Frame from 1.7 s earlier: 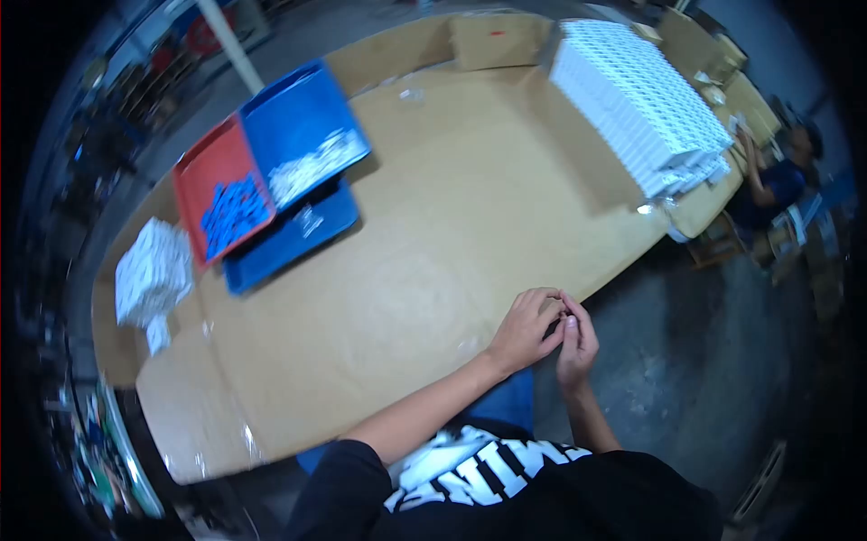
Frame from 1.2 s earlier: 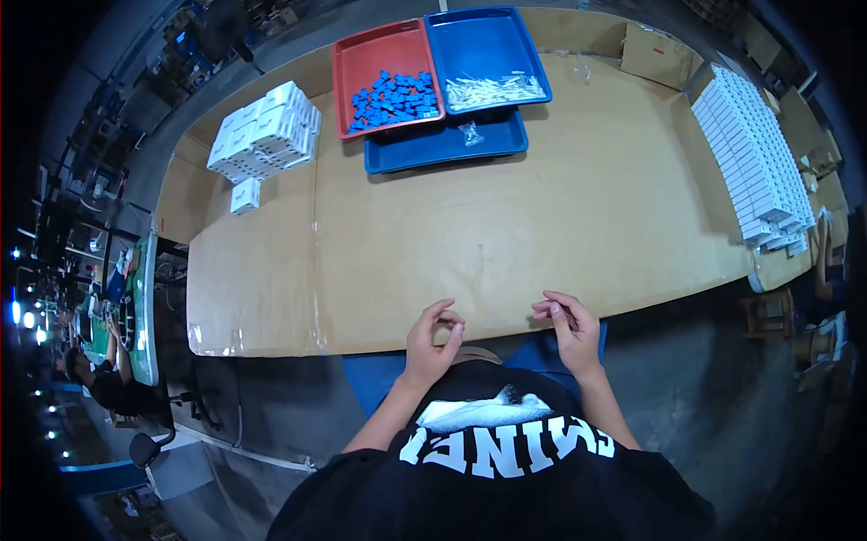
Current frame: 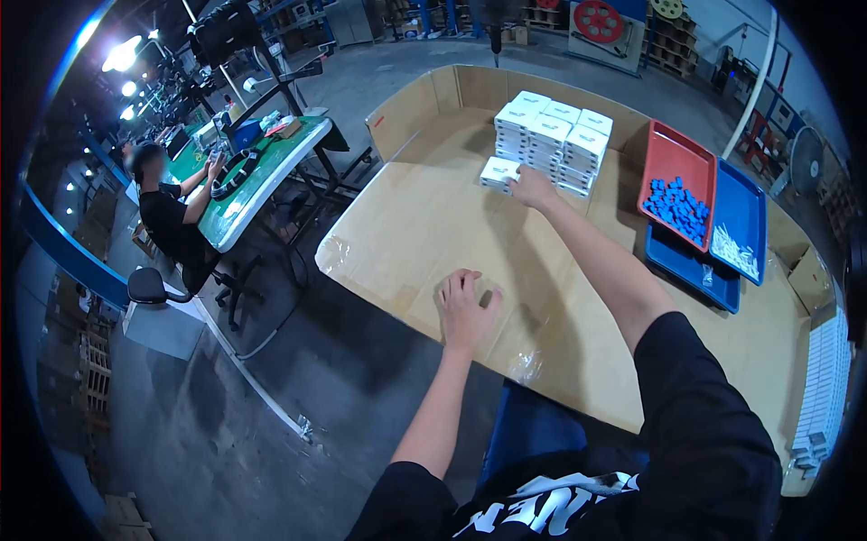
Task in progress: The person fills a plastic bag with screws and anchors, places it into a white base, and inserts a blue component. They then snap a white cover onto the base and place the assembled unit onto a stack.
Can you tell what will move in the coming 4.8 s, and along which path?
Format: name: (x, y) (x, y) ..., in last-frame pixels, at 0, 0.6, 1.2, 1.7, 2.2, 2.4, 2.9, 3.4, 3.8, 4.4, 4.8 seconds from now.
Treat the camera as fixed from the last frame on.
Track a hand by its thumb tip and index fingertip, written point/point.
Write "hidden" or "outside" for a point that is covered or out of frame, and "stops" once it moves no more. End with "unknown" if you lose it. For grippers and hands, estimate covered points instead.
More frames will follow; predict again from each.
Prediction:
small white plastic box: (499, 170) (490, 168) (626, 286) (664, 392) (672, 411) (663, 412) (663, 415) (675, 406) (664, 419) (659, 419) (656, 416)
left hand: (493, 291)/(478, 277) (494, 288)/(477, 277) (499, 287)/(486, 276) (671, 377)/(678, 391) (679, 402)/(683, 409) (669, 399)/(676, 402) (669, 406)/(674, 406) (685, 428)/(677, 394) (678, 408)/(675, 414) (667, 407)/(667, 411) (663, 403)/(661, 407)
right hand: (509, 180)/(521, 175) (478, 182)/(504, 165) (628, 313)/(663, 263) (683, 411)/(691, 374) (675, 433)/(695, 391) (668, 435)/(684, 393) (667, 440)/(684, 398) (707, 426)/(692, 388) (664, 443)/(689, 401) (669, 440)/(678, 400) (672, 437)/(676, 399)

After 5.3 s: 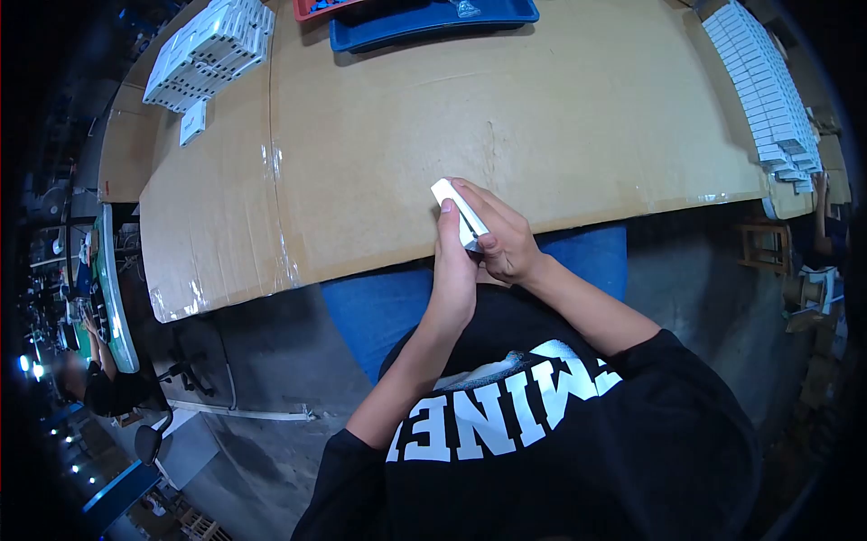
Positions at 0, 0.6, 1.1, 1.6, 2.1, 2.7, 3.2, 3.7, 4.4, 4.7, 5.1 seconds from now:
small white plastic box: (462, 214) (424, 194) (422, 197) (429, 205) (429, 209) (423, 216) (420, 225) (423, 243) (422, 205) (461, 229) (467, 231)
left hand: (440, 201)/(469, 197) (433, 205)/(412, 165) (422, 218)/(399, 166) (428, 226)/(403, 168) (426, 229)/(408, 175) (445, 239)/(398, 170) (425, 270)/(401, 185) (422, 273)/(403, 196) (388, 215)/(401, 165) (419, 199)/(472, 187) (431, 199)/(481, 192)
right hand: (490, 248)/(461, 182) (449, 238)/(438, 187) (444, 242)/(437, 190) (453, 242)/(445, 191) (455, 246)/(446, 193) (438, 231)/(431, 190) (428, 248)/(424, 202) (436, 253)/(425, 210) (449, 249)/(450, 184) (462, 272)/(448, 193) (463, 274)/(461, 203)

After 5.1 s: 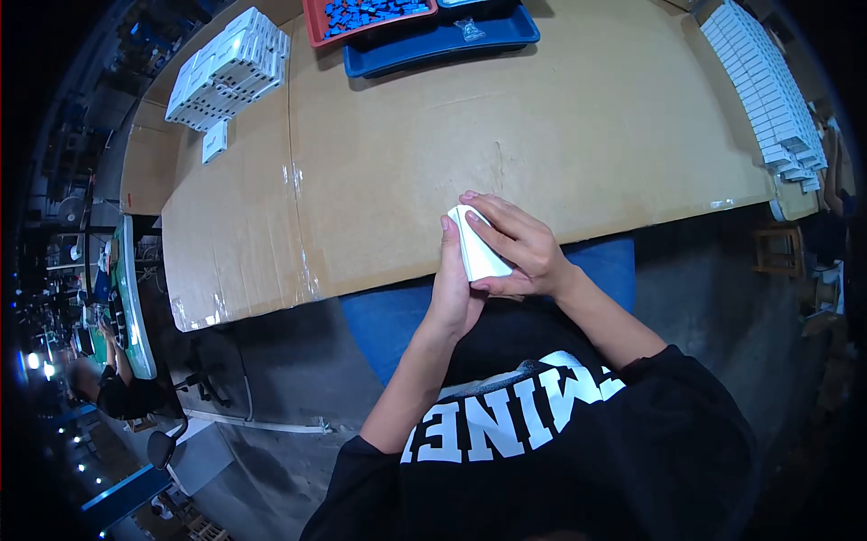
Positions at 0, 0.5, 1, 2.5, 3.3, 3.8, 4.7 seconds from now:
small white plastic box: (475, 246) (460, 216) (440, 218) (438, 212) (437, 224) (439, 229) (439, 253)
left hand: (442, 218)/(490, 210) (465, 222)/(460, 198) (426, 214)/(449, 209) (424, 213)/(413, 175) (428, 243)/(422, 185) (421, 241)/(411, 181) (450, 283)/(417, 210)
right hand: (473, 286)/(469, 220) (494, 194)/(461, 182) (467, 246)/(455, 207) (453, 247)/(449, 203) (459, 258)/(453, 217) (468, 234)/(447, 212) (446, 263)/(437, 220)

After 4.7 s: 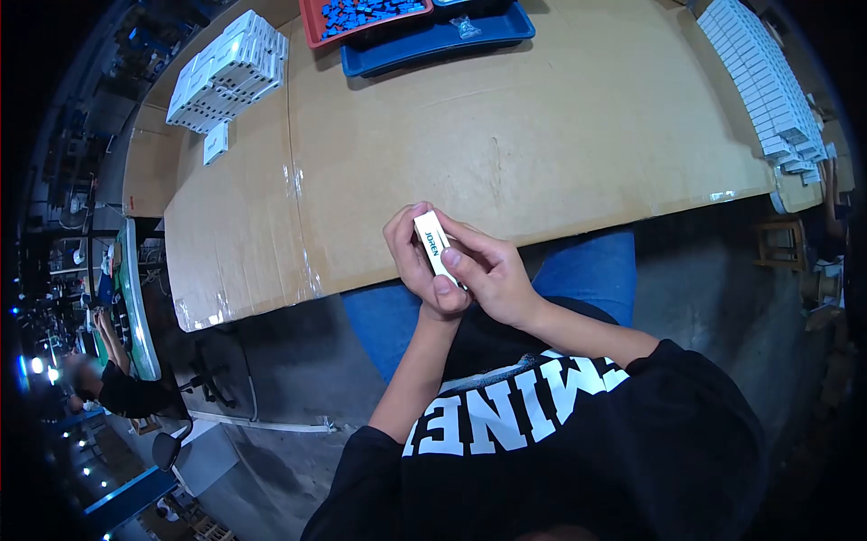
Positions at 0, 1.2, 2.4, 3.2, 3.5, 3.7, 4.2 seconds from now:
small white plastic box: (436, 246) (465, 233) (434, 206) (438, 210) (446, 204) (459, 217) (430, 207)
left hand: (447, 275)/(415, 205) (427, 212)/(473, 200) (427, 210)/(439, 195) (416, 196)/(452, 203) (471, 242)/(422, 171) (489, 266)/(427, 168) (413, 237)/(391, 163)
right hand: (443, 256)/(434, 215) (463, 275)/(449, 205) (464, 238)/(447, 199) (475, 211)/(457, 201) (480, 202)/(456, 197) (471, 230)/(464, 196) (449, 254)/(444, 200)

